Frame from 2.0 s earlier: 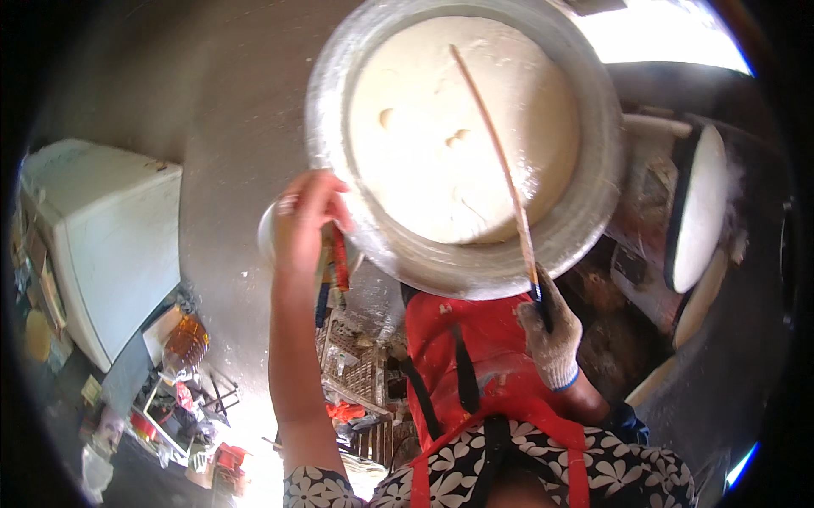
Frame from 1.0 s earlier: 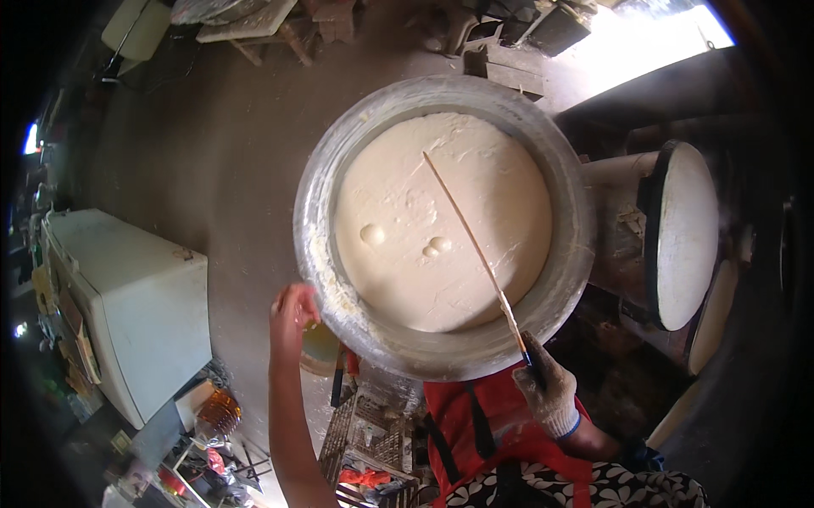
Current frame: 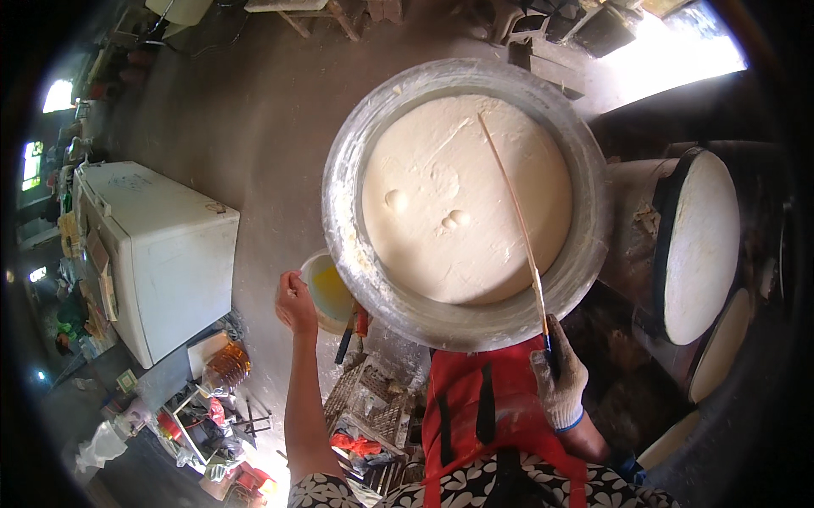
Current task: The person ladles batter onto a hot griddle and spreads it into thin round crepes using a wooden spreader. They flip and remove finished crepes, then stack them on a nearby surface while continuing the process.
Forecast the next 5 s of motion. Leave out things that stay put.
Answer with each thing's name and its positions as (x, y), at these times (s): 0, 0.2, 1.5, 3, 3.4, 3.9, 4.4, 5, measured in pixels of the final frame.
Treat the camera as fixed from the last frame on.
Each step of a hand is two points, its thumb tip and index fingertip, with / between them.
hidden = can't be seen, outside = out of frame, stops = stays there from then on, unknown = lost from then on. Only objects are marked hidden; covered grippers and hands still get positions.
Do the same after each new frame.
long wooden spreader with blue grip: (525, 232) (484, 262) (440, 293) (559, 358) (535, 355) (504, 432) (529, 404) (689, 419)
metal ladle with red handle: (361, 315) (361, 315) (316, 321) (326, 478) (319, 443) (308, 446) (320, 394) (424, 472)
left hand: (296, 275)/(297, 272) (332, 296)/(330, 293) (356, 294)/(357, 298) (314, 367)/(299, 365) (317, 346)/(310, 340) (316, 343)/(320, 342) (312, 317)/(308, 322) (375, 368)/(384, 367)
right hand: (537, 356)/(553, 321) (508, 373)/(519, 339) (463, 403)/(472, 374) (563, 431)/(576, 398) (534, 435)/(550, 401) (499, 466)/(518, 448) (512, 455)/(531, 439) (661, 414)/(657, 409)

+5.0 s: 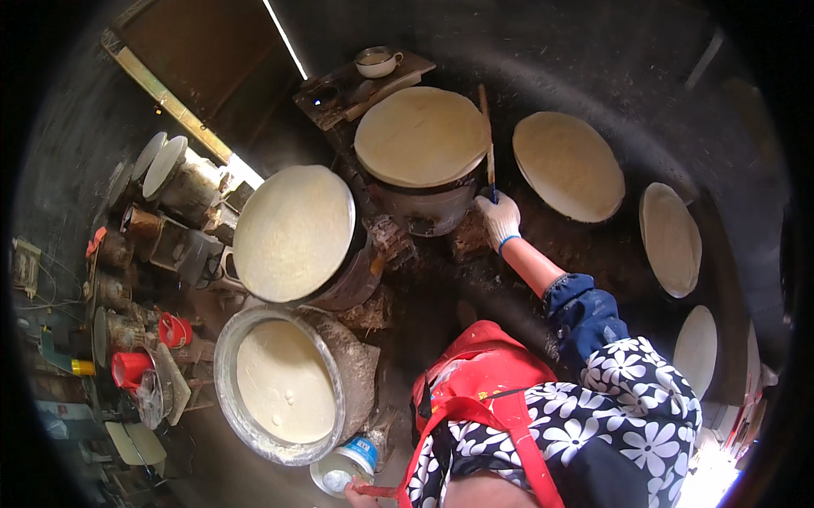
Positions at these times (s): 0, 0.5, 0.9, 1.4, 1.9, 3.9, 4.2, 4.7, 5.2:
long wooden spreader with blue grip: (488, 142) (502, 110) (489, 40) (597, 111) (718, 226) hidden outside outside (659, 445)
metal ladle with red handle: (362, 489) (387, 451) (378, 391) (382, 342) (389, 308) (487, 245) (525, 258) (561, 287) (550, 303)
thin round crepe: (421, 136) (424, 132) (436, 85) (539, 126) (679, 189) (680, 478) outside outside outside
left hand: (351, 475)/(355, 469) (373, 428)/(379, 423) (373, 380)/(382, 376) (384, 330)/(395, 330) (408, 293)/(418, 295) (498, 243)/(504, 253) (529, 255)/(534, 267) (566, 286)/(569, 299) (554, 300)/(561, 312)
right hand: (477, 198)/(480, 200) (472, 142)/(485, 137) (469, 96)/(488, 86) (566, 141)/(580, 144) (686, 233)/(688, 238) unknown

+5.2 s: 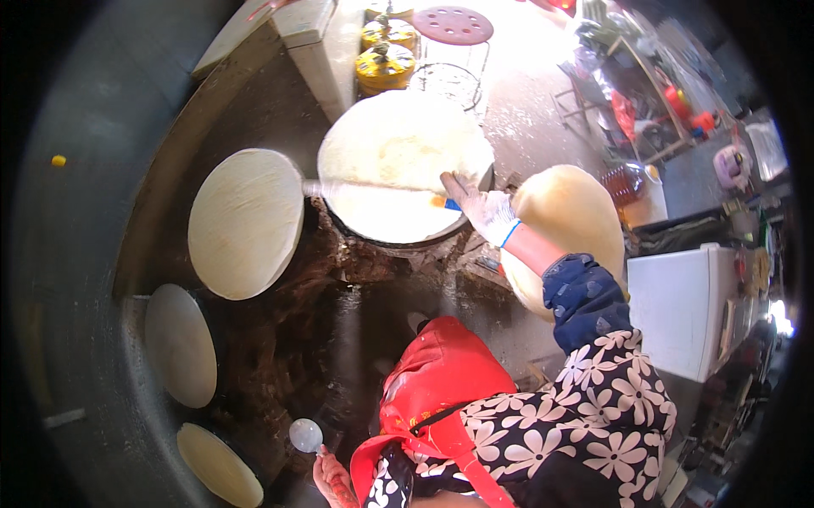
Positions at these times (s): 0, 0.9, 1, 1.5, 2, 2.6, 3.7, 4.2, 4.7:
long wooden spreader with blue grip: (382, 190) (596, 111) (668, 143) (650, 267) (552, 157) (318, 390) outside outside outside
metal ladle with red handle: (326, 462) (318, 447) (315, 444) (304, 434) (326, 451) outside (535, 493) (504, 482) (498, 488)
thin round crepe: (404, 165) (493, 191) (542, 206) (567, 246) (543, 262) (543, 262) hidden hidden hidden
left hand: (320, 454)/(325, 445) (314, 444)/(321, 435) (311, 438)/(318, 429) (303, 428)/(310, 418) (314, 436)/(318, 426) outside (529, 496)/(537, 495) (504, 491)/(500, 485) (493, 497)/(496, 489)
right hand: (463, 199)/(450, 173) (574, 169)/(581, 141) (635, 202)/(636, 202) (608, 279)/(612, 284) (550, 228)/(559, 211) (386, 391)/(363, 373) outside outside outside

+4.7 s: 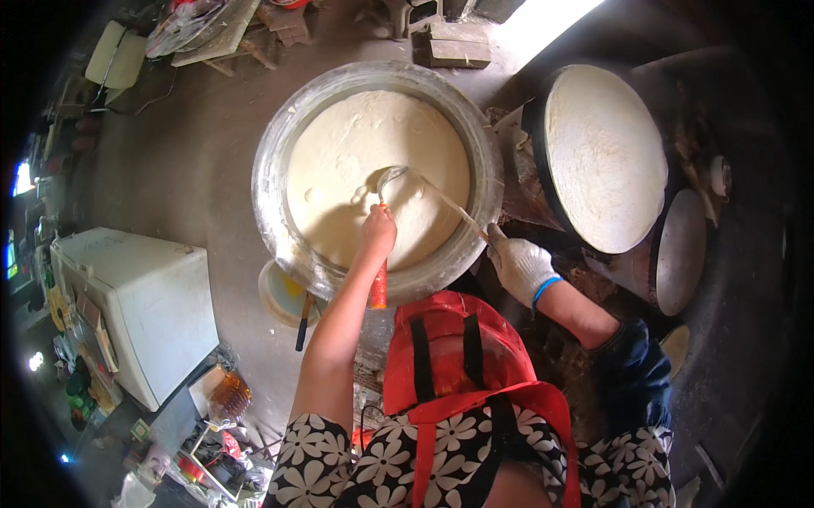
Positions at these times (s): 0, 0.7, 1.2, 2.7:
long wooden spreader with blue grip: (450, 203) (457, 245) (495, 218) (646, 321)
metal ladle with red handle: (380, 229) (413, 225) (315, 272) (653, 282)
left hand: (388, 209)/(381, 216) (407, 198)/(424, 206) (260, 158)/(366, 148) (660, 271)/(669, 290)
right hand: (494, 252)/(495, 231) (490, 296)/(474, 284) (563, 329)/(533, 270) (630, 383)/(640, 368)

